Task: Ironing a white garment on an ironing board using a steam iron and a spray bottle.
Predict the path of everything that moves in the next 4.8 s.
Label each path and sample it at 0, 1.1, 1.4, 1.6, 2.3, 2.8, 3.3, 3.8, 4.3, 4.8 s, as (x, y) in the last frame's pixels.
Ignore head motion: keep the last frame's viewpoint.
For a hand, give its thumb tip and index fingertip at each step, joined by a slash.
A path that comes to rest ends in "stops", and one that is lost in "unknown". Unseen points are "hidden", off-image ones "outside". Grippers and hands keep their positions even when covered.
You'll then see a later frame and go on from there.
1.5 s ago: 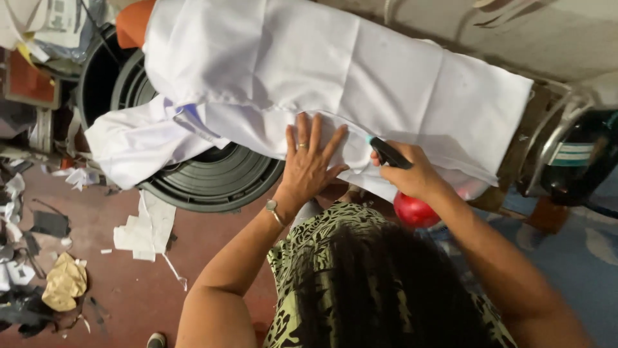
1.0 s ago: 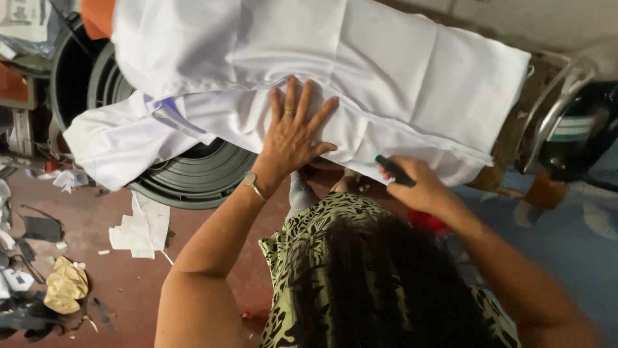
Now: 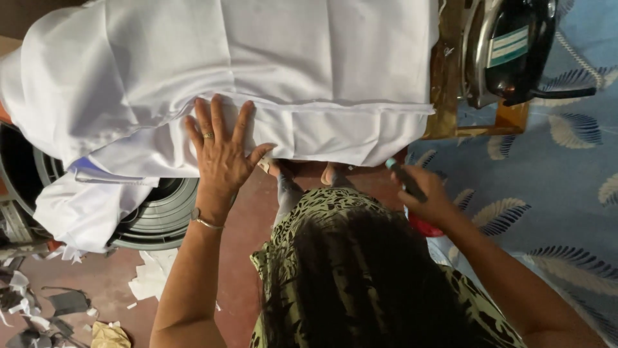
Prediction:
red spray bottle with black trigger head: (419, 206) (331, 169) (331, 173) (334, 173) (436, 146) (371, 148) (354, 142) (347, 147) (357, 138) (391, 142)
white garment: (232, 87) (232, 87) (232, 87) (232, 87) (240, 98) (250, 102) (228, 108) (228, 108) (228, 108) (243, 91)
left hand: (275, 147)/(249, 101) (255, 143)/(226, 107) (248, 143)/(224, 107) (250, 143)/(225, 108) (320, 149)/(293, 111) (322, 148)/(297, 115) (305, 146)/(271, 117) (294, 155)/(263, 125) (298, 157)/(263, 123) (117, 134)/(80, 127)
right hand: (399, 194)/(397, 184) (294, 158)/(290, 152) (309, 179)/(310, 172) (315, 171)/(303, 157) (410, 122)/(405, 92) (325, 138)/(327, 134) (316, 136)/(308, 131) (311, 143)/(302, 141) (321, 133)/(300, 113) (353, 123)/(345, 111)

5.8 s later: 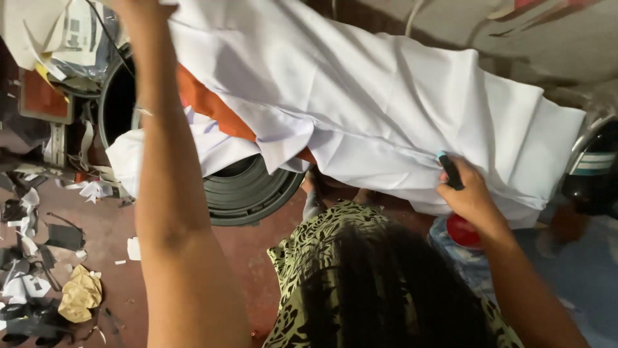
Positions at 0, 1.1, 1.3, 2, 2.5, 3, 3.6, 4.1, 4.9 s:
red spray bottle with black trigger head: (461, 215) (459, 211) (463, 209) (461, 209) (462, 212) (465, 212) (462, 216) (452, 210) (436, 198)
white garment: hidden (380, 114) (379, 114) (353, 114) (356, 116) (349, 111) stops
right hand: (441, 187)/(443, 176) (438, 186)/(438, 174) (440, 185)/(439, 175) (443, 187)/(440, 177) (441, 190)/(439, 178) (442, 192)/(437, 178) (437, 200)/(430, 184) (421, 191)/(414, 184) (401, 179)/(398, 174)

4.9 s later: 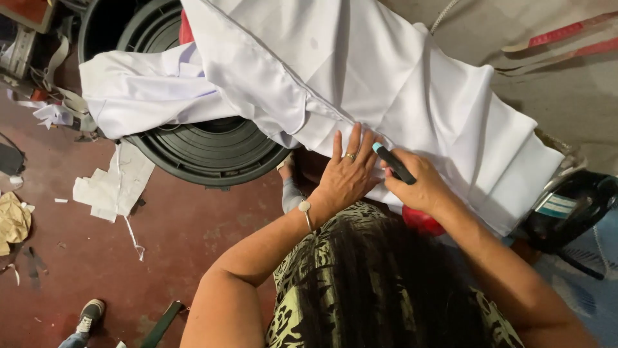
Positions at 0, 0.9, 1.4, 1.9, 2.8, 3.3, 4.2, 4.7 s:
red spray bottle with black trigger head: (416, 201) (411, 195) (398, 182) (391, 180) (373, 168) (371, 162) (358, 160) (350, 153)
left hand: (378, 180)/(380, 139) (360, 174)/(367, 128) (350, 171)/(363, 127) (331, 159)/(337, 120) (319, 147)/(316, 104) (306, 137)/(304, 103) (291, 137)/(306, 104) (291, 141)/(305, 108)
right hand: (388, 175)/(386, 170) (384, 170)/(378, 162) (369, 157)/(365, 151) (364, 158)/(357, 150) (340, 143)/(336, 138) (345, 140)/(337, 132) (325, 135)/(324, 132) (317, 129)/(315, 125)

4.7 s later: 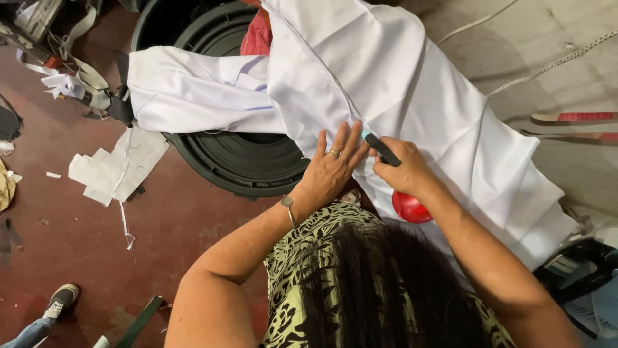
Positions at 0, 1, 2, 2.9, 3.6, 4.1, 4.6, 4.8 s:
red spray bottle with black trigger head: (406, 190) (398, 179) (387, 156) (384, 147) (365, 126) (404, 170) (425, 191) (468, 226)
white garment: (396, 118) (396, 118) (396, 118) (396, 118) (396, 118) (396, 118) (415, 113) (433, 139)
left hand: (345, 167)/(369, 140) (340, 153)/(357, 114) (341, 139)/(342, 95) (337, 137)/(344, 92) (334, 137)/(341, 95) (340, 121)/(337, 79) (353, 118)/(350, 82) (394, 156)/(400, 125)
right hand: (377, 162)/(375, 157) (369, 146)/(366, 142) (355, 123)/(357, 120) (352, 116)/(352, 115) (331, 96)/(332, 95) (376, 144)/(376, 121) (397, 163)/(403, 155) (447, 196)/(453, 188)

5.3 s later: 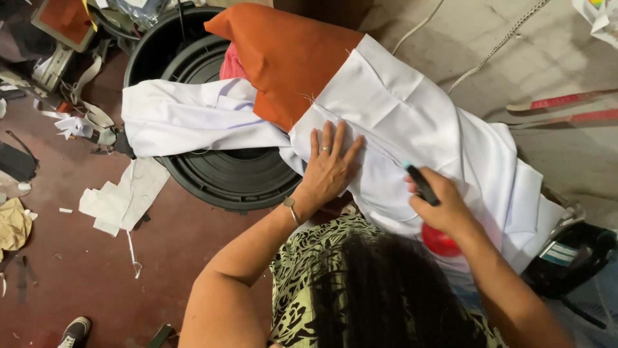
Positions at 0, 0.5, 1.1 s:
red spray bottle with black trigger head: (436, 223) (398, 190) (378, 172)
left hand: (358, 165)/(361, 136) (360, 166)/(360, 134) (357, 170)/(343, 131)
right hand: (414, 198)/(409, 182) (368, 163)/(366, 158) (351, 145)/(347, 144)

